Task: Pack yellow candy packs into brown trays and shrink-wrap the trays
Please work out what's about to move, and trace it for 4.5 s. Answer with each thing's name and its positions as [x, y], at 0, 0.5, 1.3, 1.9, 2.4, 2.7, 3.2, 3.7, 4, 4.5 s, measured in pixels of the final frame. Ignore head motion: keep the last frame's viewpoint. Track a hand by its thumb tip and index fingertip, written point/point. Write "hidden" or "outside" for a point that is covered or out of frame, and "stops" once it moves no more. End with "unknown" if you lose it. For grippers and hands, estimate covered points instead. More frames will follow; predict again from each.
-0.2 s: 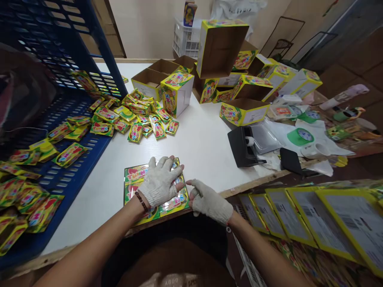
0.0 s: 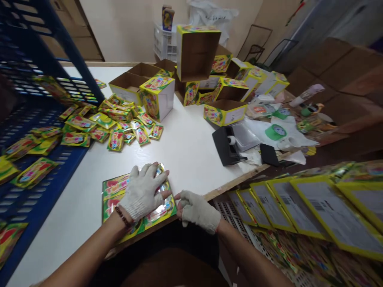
filled tray of candy packs: [139, 203] [139, 203] [139, 203] [139, 203] [139, 203] [145, 185] [165, 159] stops
clear plastic tray cover: [139, 202] [138, 200] [138, 200] [138, 200] [138, 200] [145, 183] [165, 158] stops
left hand: [169, 189]/[168, 173] [167, 187]/[167, 171] [171, 196]/[168, 172] [167, 187]/[169, 173] [153, 230]/[165, 214] [142, 216]/[157, 209] [170, 179]/[177, 176] [165, 182]/[169, 181] [164, 185]/[167, 179] [175, 180]/[171, 180]
right hand: [178, 214]/[174, 203] [241, 149]/[241, 155] [237, 167]/[242, 173] [168, 189]/[176, 187] [175, 195]/[179, 192] [250, 148]/[247, 154] [246, 156]/[247, 160] [235, 165]/[237, 172] [180, 182]/[182, 189] [181, 178]/[181, 184]

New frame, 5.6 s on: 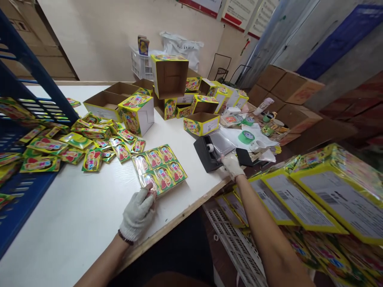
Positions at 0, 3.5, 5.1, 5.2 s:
bunch of yellow candy packs: [109, 151] hidden [101, 140] [104, 141]

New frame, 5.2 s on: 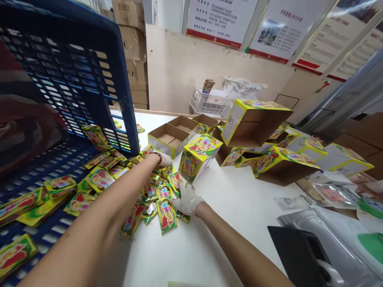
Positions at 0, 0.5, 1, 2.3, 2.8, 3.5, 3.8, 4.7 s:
bunch of yellow candy packs: [157, 198] outside outside hidden hidden outside outside hidden
right hand: [170, 205]/[177, 184] outside unknown

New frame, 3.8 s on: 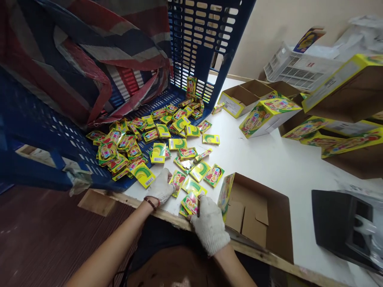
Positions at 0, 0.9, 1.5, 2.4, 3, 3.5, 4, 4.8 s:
bunch of yellow candy packs: [191, 203] [209, 199] [193, 215] [184, 204] [245, 218] [256, 216] [254, 206] [239, 211]
right hand: [194, 214]/[196, 201] [212, 203]/[212, 192] [195, 220]/[197, 208] [182, 220]/[182, 192] [261, 220]/[250, 215] [271, 224]/[256, 209] [257, 194]/[259, 190] [233, 200]/[234, 197]

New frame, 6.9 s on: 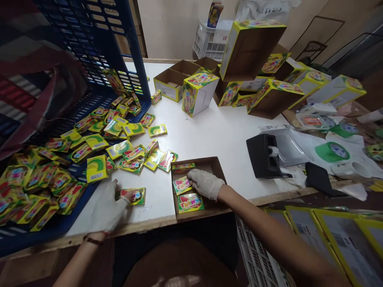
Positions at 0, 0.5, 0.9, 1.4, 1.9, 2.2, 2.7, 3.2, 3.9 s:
bunch of yellow candy packs: [188, 190] [199, 190] [202, 186] [200, 187] [200, 187] [199, 186] [200, 186] [200, 182] [187, 191]
right hand: [192, 181]/[190, 179] [216, 180]/[214, 180] [218, 173]/[217, 173] [218, 174]/[216, 172] [219, 174]/[217, 172] [218, 175]/[216, 172] [219, 175]/[217, 173] [213, 168]/[209, 169] [199, 192]/[196, 189]

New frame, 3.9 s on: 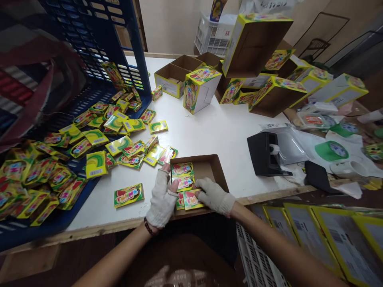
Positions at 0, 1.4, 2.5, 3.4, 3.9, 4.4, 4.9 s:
yellow candy pack: [129, 195] [185, 177] hidden hidden hidden hidden hidden
yellow candy pack: [168, 155] [168, 155] [150, 160] [184, 167] [181, 168] hidden hidden
yellow candy pack: hidden hidden hidden [126, 158] [126, 158] [139, 170] [132, 181]
left hand: [174, 178]/[168, 162] [180, 183]/[186, 169] [151, 167]/[148, 158] [172, 174]/[167, 159] [168, 170]/[169, 158] [136, 174]/[136, 168] [94, 168]/[87, 161]
right hand: [199, 189]/[197, 186] [198, 163]/[193, 160] [189, 166]/[185, 165] [192, 166]/[193, 164] [179, 176]/[186, 163] [154, 166]/[146, 158] [133, 178]/[135, 179]

